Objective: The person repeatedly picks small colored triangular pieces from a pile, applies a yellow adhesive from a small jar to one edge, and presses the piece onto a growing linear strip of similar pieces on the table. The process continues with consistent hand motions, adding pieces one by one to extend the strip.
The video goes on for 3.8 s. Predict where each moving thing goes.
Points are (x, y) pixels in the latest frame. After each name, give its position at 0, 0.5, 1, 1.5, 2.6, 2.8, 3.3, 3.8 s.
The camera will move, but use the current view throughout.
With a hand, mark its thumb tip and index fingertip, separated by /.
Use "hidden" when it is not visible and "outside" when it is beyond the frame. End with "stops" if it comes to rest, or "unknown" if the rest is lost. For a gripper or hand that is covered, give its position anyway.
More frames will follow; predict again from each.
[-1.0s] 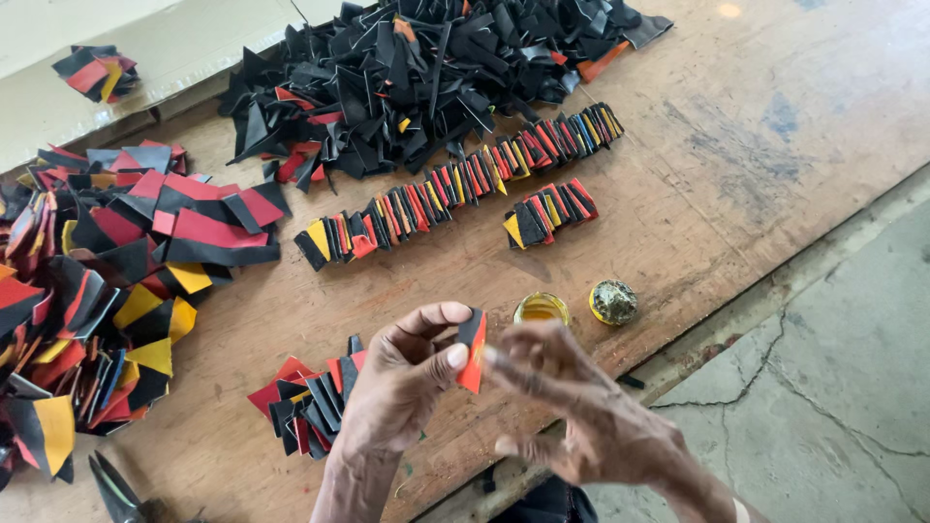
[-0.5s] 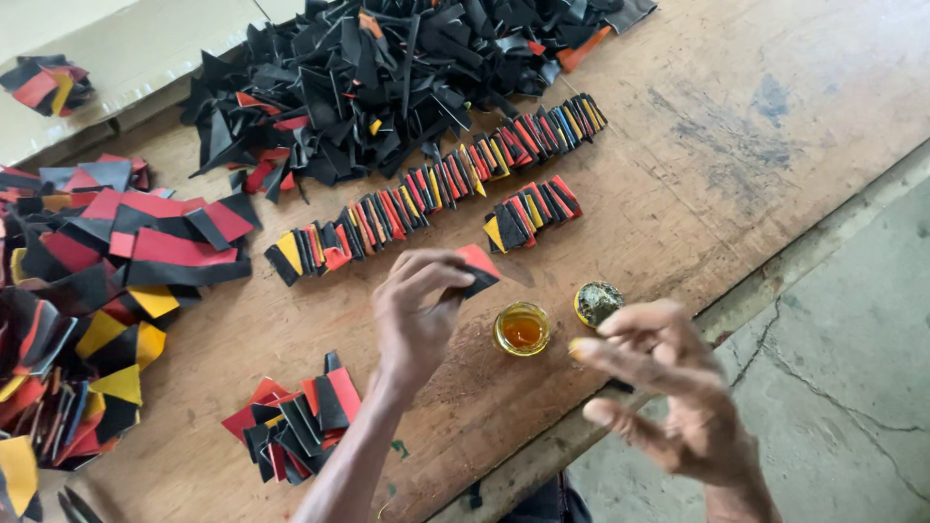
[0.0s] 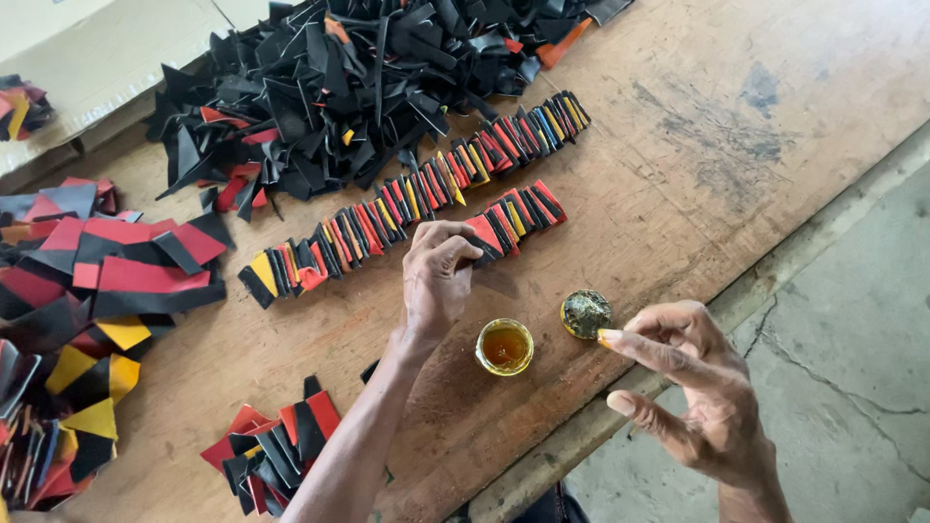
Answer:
dark gray leather piece: (371, 372) (371, 372) (373, 434) (339, 485) (337, 492) (345, 458) (461, 267) (473, 245)
left hand: (471, 259)/(477, 251) (394, 342)/(386, 321) (390, 386)/(371, 376) (390, 423)/(394, 386) (396, 427)/(395, 376) (400, 402)/(391, 371) (465, 276)/(464, 267) (480, 262)/(478, 249)
right hand: (613, 400)/(617, 336) (598, 406)/(600, 351) (473, 502)/(464, 385) (436, 493)/(420, 374) (438, 417)/(411, 347) (494, 373)/(503, 281) (572, 374)/(603, 273) (569, 366)/(601, 264)

